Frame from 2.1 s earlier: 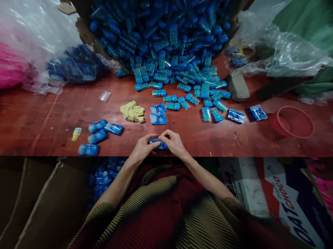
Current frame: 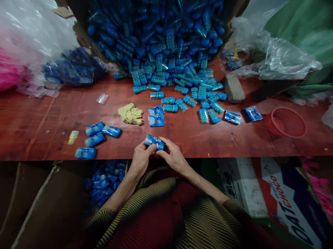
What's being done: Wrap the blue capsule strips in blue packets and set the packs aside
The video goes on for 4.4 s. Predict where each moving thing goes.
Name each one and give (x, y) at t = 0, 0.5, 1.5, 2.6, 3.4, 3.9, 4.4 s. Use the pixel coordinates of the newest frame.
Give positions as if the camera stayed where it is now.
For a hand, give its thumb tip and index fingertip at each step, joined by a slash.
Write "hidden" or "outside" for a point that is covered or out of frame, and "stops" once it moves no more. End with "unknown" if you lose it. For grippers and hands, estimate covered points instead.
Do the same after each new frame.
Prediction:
blue capsule pack in printed wrapper: (155, 142) (155, 142) (156, 144) (159, 146) (161, 151) (164, 151) (162, 148)
left hand: (158, 145)/(156, 144) (155, 146)/(155, 144) (156, 145)/(156, 146) (162, 147)/(159, 144) (158, 142)/(156, 152) (162, 144)/(160, 142) (163, 148)/(155, 137)
right hand: (157, 151)/(156, 138) (157, 150)/(155, 140) (161, 144)/(161, 144) (165, 148)/(165, 146) (164, 149)/(161, 142) (166, 146)/(168, 149) (167, 141)/(168, 146)

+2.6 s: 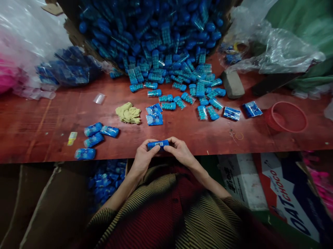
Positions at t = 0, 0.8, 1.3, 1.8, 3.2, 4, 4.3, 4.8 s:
blue capsule pack in printed wrapper: (158, 145) (160, 150) (163, 150) (161, 146) (156, 141) (158, 142) stops
left hand: (160, 146)/(157, 143) (156, 142)/(155, 151) (160, 143)/(158, 141) (162, 147)/(154, 136) (163, 146)/(159, 145) (160, 142)/(158, 145) (161, 143)/(158, 144) (157, 139)/(158, 144)
right hand: (163, 147)/(163, 145) (162, 148)/(159, 142) (164, 145)/(166, 147) (165, 140)/(167, 145) (162, 139)/(161, 139) (161, 140)/(162, 140) (162, 145)/(162, 141) (162, 144)/(161, 129)

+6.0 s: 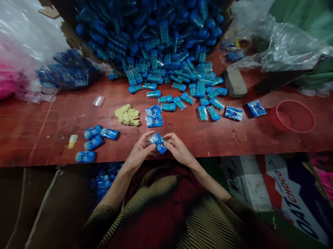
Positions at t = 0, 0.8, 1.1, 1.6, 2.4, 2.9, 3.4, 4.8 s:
blue capsule pack in printed wrapper: (158, 143) (160, 147) (160, 146) (155, 147) (100, 151) stops
blue printed wrapper packet: (154, 122) (154, 122) (154, 122) (154, 122) (154, 122) (154, 122) (153, 124) (158, 136)
left hand: (158, 145)/(156, 133) (161, 149)/(158, 144) (160, 147)/(157, 143) (158, 151)/(155, 149) (100, 151)/(85, 149) (121, 110)/(119, 104) (136, 122)/(129, 116) (158, 135)/(157, 136)
right hand: (164, 143)/(161, 139) (161, 151)/(159, 146) (160, 153)/(161, 145) (158, 150)/(160, 150) (150, 147)/(149, 147) (128, 121)/(123, 111) (155, 132)/(155, 118) (159, 133)/(161, 137)

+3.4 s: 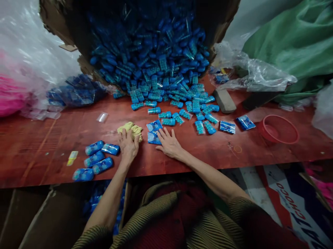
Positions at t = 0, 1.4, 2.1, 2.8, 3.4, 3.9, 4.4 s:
blue printed wrapper packet: (155, 138) (160, 150) (165, 148) (160, 154) stops
blue capsule strip container: (200, 127) (200, 127) (200, 127) (191, 129) (181, 145) (176, 151) (175, 152)
left hand: (138, 137)/(131, 131) (160, 149)/(159, 151) (164, 147)/(162, 148) (158, 150)/(158, 155) (157, 151)/(160, 157) (157, 151)/(160, 156) (154, 151)/(157, 157)
right hand: (156, 146)/(156, 132) (161, 147)/(162, 151) (165, 144)/(169, 152) (188, 134)/(190, 124) (183, 144)/(186, 133) (176, 151)/(179, 141) (175, 155)/(179, 143)

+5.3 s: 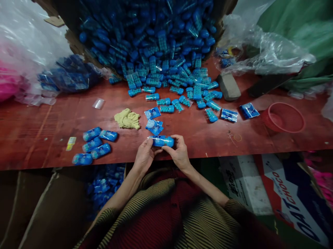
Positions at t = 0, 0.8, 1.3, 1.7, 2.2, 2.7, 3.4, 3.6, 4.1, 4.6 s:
blue capsule strip container: (164, 141) (157, 142) (157, 144) (156, 144) (158, 143) (157, 142) (157, 142) (157, 142) (159, 141) (158, 139)
left hand: (154, 137)/(155, 139) (158, 141)/(160, 144) (158, 142)/(162, 148) (158, 141)/(160, 145) (161, 143)/(163, 145) (161, 142)/(161, 142) (162, 143)/(162, 141) (163, 142)/(163, 142) (163, 141)/(164, 141) (161, 140)/(163, 139)
right hand: (163, 146)/(170, 138) (164, 147)/(161, 135) (163, 149)/(160, 135) (162, 150)/(159, 134) (165, 147)/(159, 135) (165, 147)/(159, 136) (163, 149)/(158, 137) (162, 150)/(159, 136) (164, 147)/(162, 136) (164, 145)/(162, 136)

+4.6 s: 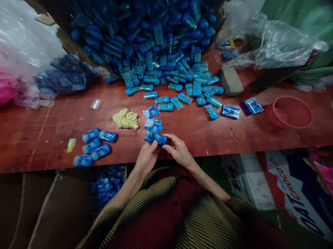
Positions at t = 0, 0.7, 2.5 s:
right hand: (163, 145)/(161, 136) (161, 150)/(160, 138) (157, 140)/(153, 136)

